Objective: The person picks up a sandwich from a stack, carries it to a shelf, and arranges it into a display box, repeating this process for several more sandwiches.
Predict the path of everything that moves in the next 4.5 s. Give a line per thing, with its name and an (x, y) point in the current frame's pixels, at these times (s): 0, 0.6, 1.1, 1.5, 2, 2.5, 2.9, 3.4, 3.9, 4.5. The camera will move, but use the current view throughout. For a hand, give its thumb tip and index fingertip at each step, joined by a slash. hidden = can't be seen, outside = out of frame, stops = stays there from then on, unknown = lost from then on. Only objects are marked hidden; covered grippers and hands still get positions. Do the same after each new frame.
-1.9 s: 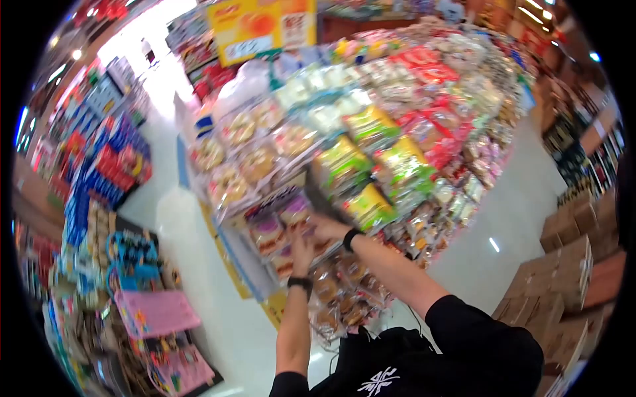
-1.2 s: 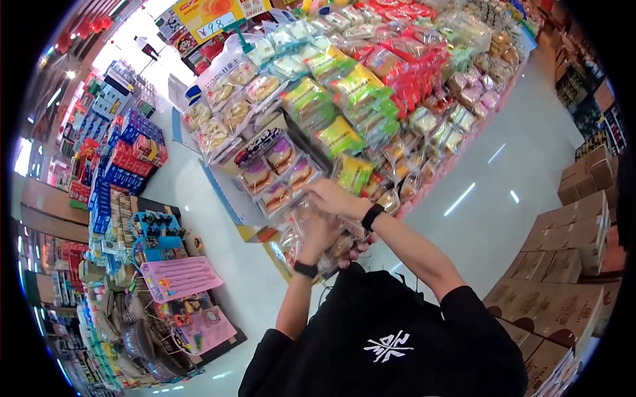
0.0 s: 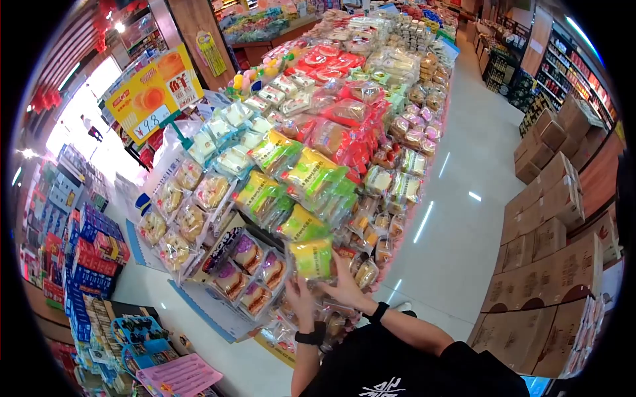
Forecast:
yellow-green snack packet: (312, 260) (303, 231) (299, 228) stops
left hand: (302, 277)/(300, 273) (309, 263)/(296, 253) (301, 255)/(291, 249) (302, 246)/(289, 235) (307, 259)/(290, 255) (376, 298)/(363, 286) (440, 314)/(440, 306) (494, 308)/(493, 304) (527, 317)/(528, 316) (597, 301)/(599, 302)
right hand: (321, 282)/(335, 250) (322, 247)/(326, 228) (314, 243)/(330, 222) (301, 249)/(316, 220) (346, 268)/(345, 256) (405, 305)/(402, 303) (447, 320)/(442, 317) (504, 312)/(500, 306) (532, 321)/(529, 318) (590, 325)/(594, 323)

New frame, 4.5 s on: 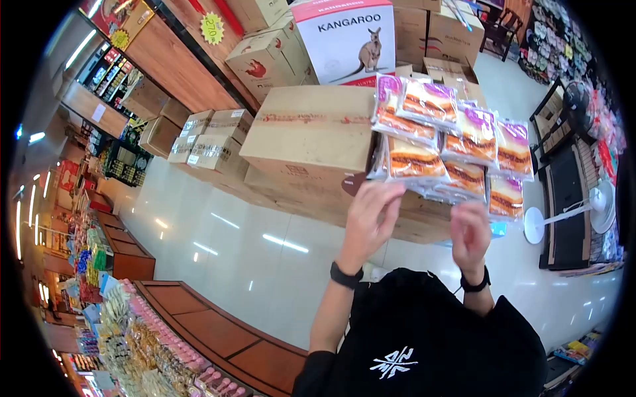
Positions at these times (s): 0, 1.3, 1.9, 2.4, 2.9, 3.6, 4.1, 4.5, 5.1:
purple-label packaged sandwich: (414, 162) (443, 147) (442, 295) (415, 364) outside outside outside outside outside
left hand: (394, 199)/(400, 188) (423, 170)/(411, 182) (432, 298)/(419, 284) (404, 378)/(397, 370) outside outside outside outside outside
right hand: (453, 221)/(455, 213) (459, 174)/(471, 185) (481, 308)/(484, 306) (431, 379)/(412, 356) outside outside outside outside outside

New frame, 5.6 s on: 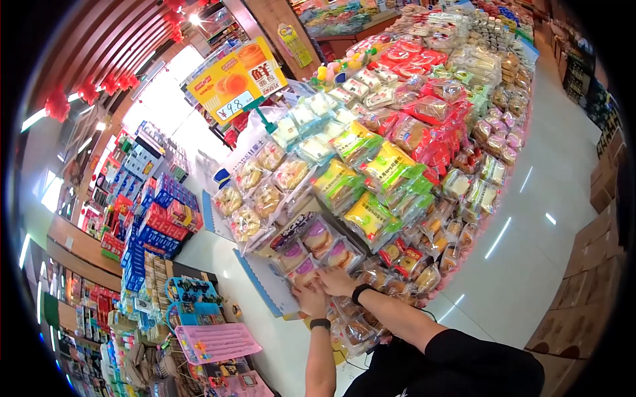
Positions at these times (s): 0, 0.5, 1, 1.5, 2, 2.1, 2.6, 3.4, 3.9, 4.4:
right hand: (320, 283)/(318, 271) (319, 284)/(320, 274) (320, 283)/(322, 275) (321, 284)/(322, 274) (320, 284)/(321, 274) (320, 284)/(321, 274) (321, 283)/(322, 275) (320, 284)/(321, 275) (321, 283)/(322, 275) (348, 291)/(345, 286)

